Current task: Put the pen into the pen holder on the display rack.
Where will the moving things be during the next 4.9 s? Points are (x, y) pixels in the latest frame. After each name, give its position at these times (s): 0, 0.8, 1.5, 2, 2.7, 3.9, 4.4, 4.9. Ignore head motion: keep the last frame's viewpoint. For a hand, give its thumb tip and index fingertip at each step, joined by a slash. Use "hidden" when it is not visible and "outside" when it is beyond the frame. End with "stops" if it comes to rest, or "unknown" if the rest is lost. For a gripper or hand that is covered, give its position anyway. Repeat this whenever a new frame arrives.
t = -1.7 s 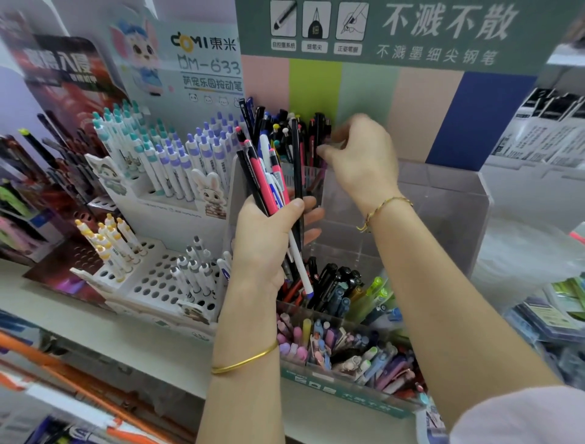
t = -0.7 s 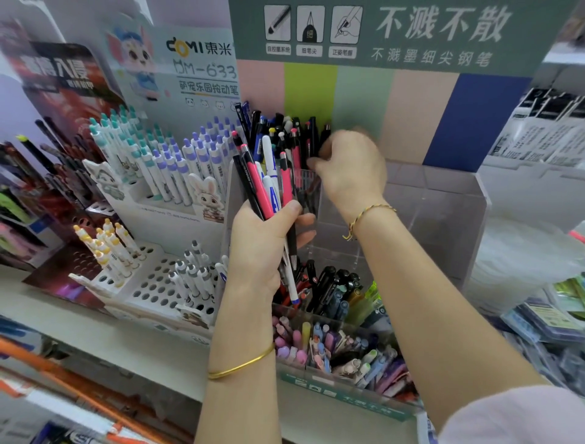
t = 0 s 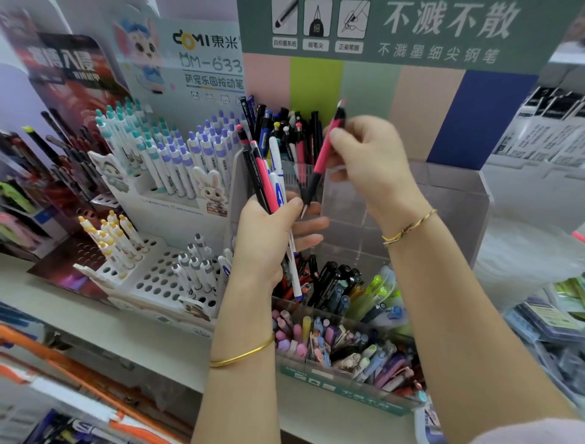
bunch of pink, black and white pens: (271, 197) (249, 193) (255, 195) (252, 187) (268, 184) (269, 189) (282, 187) (267, 182)
pink and black pen: (324, 156) (316, 166) (316, 166) (316, 166) hidden hidden hidden hidden
white pen with blue clip: (278, 169) (256, 164) (321, 131) (325, 112) (308, 153) (310, 163) stops
white pen with blue clip: hidden hidden hidden hidden (282, 166) (301, 149) (308, 153) (308, 153)
white pen with blue clip: (289, 238) (269, 228) (271, 227) (271, 223) (281, 218) (282, 223) (298, 211) (315, 172)
purple pen: hidden hidden hidden hidden hidden (264, 176) (284, 173) (278, 174)
pink and black pen: (265, 183) (236, 180) (248, 180) (246, 172) (257, 166) (253, 175) (264, 168) (253, 171)
left hand: (298, 197)/(298, 194) (271, 192)/(264, 191) (278, 194)/(278, 190) (277, 185)/(275, 181) (289, 176)/(289, 169) (288, 198)/(284, 183) (302, 178)/(304, 171) (292, 182)/(308, 183)
right hand: (333, 131)/(323, 147) (324, 141)/(331, 145) (315, 119)/(322, 122) (324, 109)/(327, 104) (324, 133)/(320, 141) (320, 108)/(315, 104) (342, 135)/(330, 141) (332, 117)/(328, 127)

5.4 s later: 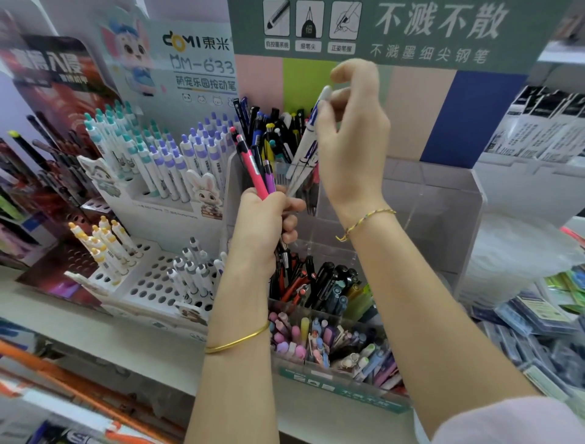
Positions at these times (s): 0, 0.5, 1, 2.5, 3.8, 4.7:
bunch of pink, black and white pens: (263, 186) (266, 184) (278, 189) (255, 175) hidden hidden
white pen with blue clip: (308, 136) (294, 152) stops
purple pen: (270, 180) (282, 168) (298, 181) (284, 152) stops
black pen: (258, 165) (264, 166) (281, 169) (258, 158) (316, 139) hidden
pink and black pen: (253, 172) (250, 170) (267, 176) (250, 166) (280, 165) (330, 124)
left hand: (283, 205)/(282, 190) (290, 183)/(299, 173) (303, 182)/(319, 187) (280, 173)/(286, 180) (283, 174)/(294, 183) (288, 192)/(289, 177)
right hand: (333, 92)/(332, 86) (352, 124)/(329, 103) (296, 166)/(296, 179) (332, 88)/(329, 87) (313, 109)/(328, 100) (350, 93)/(358, 77)

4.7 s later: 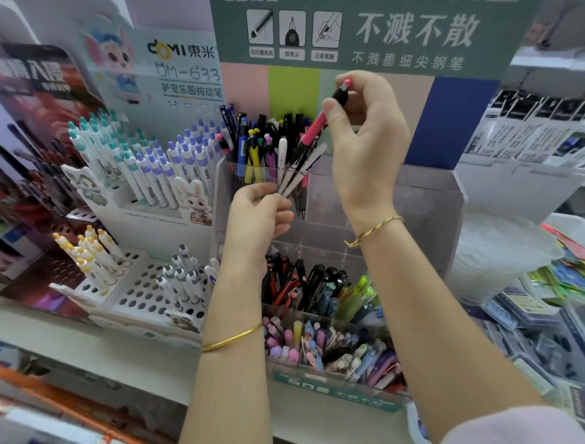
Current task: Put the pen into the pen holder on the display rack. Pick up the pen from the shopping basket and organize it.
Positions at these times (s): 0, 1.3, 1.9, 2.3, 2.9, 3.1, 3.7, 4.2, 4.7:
bunch of blue, white and black pens: hidden hidden hidden outside outside outside outside outside (43, 418)
left hand: (277, 197)/(277, 182) (151, 336)/(156, 317) outside outside outside outside outside outside (63, 390)/(74, 388)
right hand: (333, 99)/(341, 84) (156, 312)/(139, 307) outside outside outside outside outside outside (77, 367)/(40, 371)

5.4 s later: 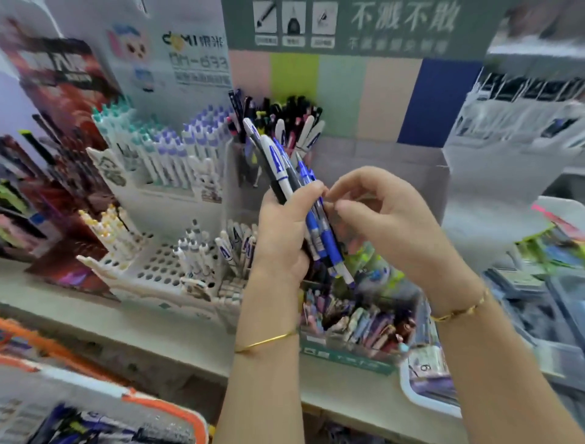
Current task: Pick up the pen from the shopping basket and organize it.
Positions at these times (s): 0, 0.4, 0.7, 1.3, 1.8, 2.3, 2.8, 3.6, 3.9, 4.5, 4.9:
bunch of blue, white and black pens: (298, 201) (287, 195) (276, 200) (266, 209) (269, 212) (260, 220) (261, 222) (239, 204) (232, 202) (220, 194) (218, 192)
translucent blue pen: (320, 209) (314, 201) (336, 156) (289, 182) (292, 168) (315, 183) (296, 172) (282, 192) (279, 197) (283, 192) (282, 188)
black capped pen: hidden hidden hidden (280, 222) (279, 205) (325, 171) (303, 168) (285, 184) (280, 184) (287, 181) (287, 179)
left hand: (324, 184)/(313, 185) (303, 175)/(300, 175) (292, 183)/(290, 183) (284, 189)/(291, 191) (286, 188)/(294, 189) (282, 195)/(278, 189) (283, 204)/(286, 197) (257, 183)/(268, 198) (250, 179)/(255, 198) (235, 172)/(240, 194) (226, 161)/(237, 191)
right hand: (332, 209)/(327, 200) (314, 214)/(307, 197) (327, 190)/(307, 175) (297, 204)/(275, 182) (308, 196)/(299, 185) (300, 180)/(303, 188) (269, 173)/(274, 185) (255, 225)/(261, 208) (269, 216)/(276, 214) (250, 231)/(270, 219) (265, 223)/(275, 219)

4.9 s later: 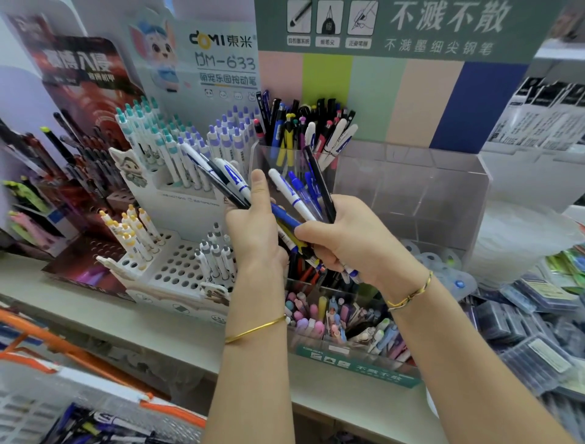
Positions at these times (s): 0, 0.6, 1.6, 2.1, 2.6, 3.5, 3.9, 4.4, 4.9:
bunch of blue, white and black pens: (245, 197) (246, 187) (277, 217) (285, 206) (291, 211) (296, 224) (271, 221) (235, 211) (231, 191)
translucent blue pen: (315, 195) (349, 176) (355, 176) (324, 182) (332, 183) (353, 186) (361, 193) (305, 215) (355, 184)
black capped pen: (321, 186) (351, 163) (363, 167) (326, 171) (336, 169) (360, 164) (369, 170) (307, 203) (357, 166)
bunch of blue, white and yellow pens: (309, 209) (339, 188) (344, 194) (318, 191) (325, 192) (347, 195) (351, 206) (310, 228) (353, 202)
left hand: (255, 165)/(263, 196) (273, 195)/(260, 180) (304, 207)/(297, 212) (303, 211)/(300, 206) (313, 225)/(326, 219) (317, 205)/(326, 218) (283, 199)/(284, 210) (241, 189)/(251, 207) (250, 191)/(246, 195)
right hand: (297, 231)/(308, 227) (338, 206)/(342, 207) (319, 185)/(327, 188) (283, 201)/(297, 201) (293, 199)/(305, 206) (319, 180)/(318, 192) (327, 194)/(334, 193) (273, 260)/(296, 233) (328, 211)/(328, 209)

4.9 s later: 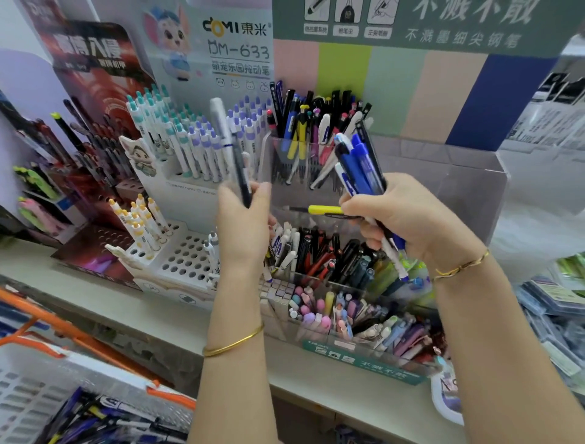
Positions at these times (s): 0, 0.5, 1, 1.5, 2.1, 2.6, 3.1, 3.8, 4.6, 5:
bunch of blue, white and black pens: (243, 183) (289, 207) (279, 216) (288, 209) (295, 220) (249, 200) (264, 208) (296, 232) (296, 243) (282, 245)
translucent blue pen: (370, 179) (357, 176) (368, 180) (363, 182) (378, 161) (397, 162) (319, 198) (359, 179) (361, 175) (391, 169)
black capped pen: (373, 160) (365, 152) (375, 157) (372, 164) (394, 146) (414, 147) (324, 186) (374, 166) (380, 156) (416, 152)
bunch of blue, white and yellow pens: (367, 197) (347, 185) (354, 194) (351, 199) (362, 175) (390, 176) (321, 216) (346, 197) (349, 194) (374, 187)
left hand: (262, 183)/(258, 187) (311, 201)/(309, 202) (300, 197)/(298, 202) (311, 206)/(306, 211) (310, 202)/(316, 217) (260, 194)/(259, 198) (280, 206)/(280, 209) (322, 229)/(319, 234) (319, 227)/(316, 233) (316, 226)/(302, 227)
right hand: (341, 206)/(341, 204) (311, 188)/(327, 185) (327, 179)/(339, 188) (323, 189)/(330, 194) (331, 170)/(340, 168) (365, 173)/(381, 175) (297, 236)/(306, 230) (313, 184)/(319, 181) (315, 180)/(326, 175) (342, 172)/(359, 160)

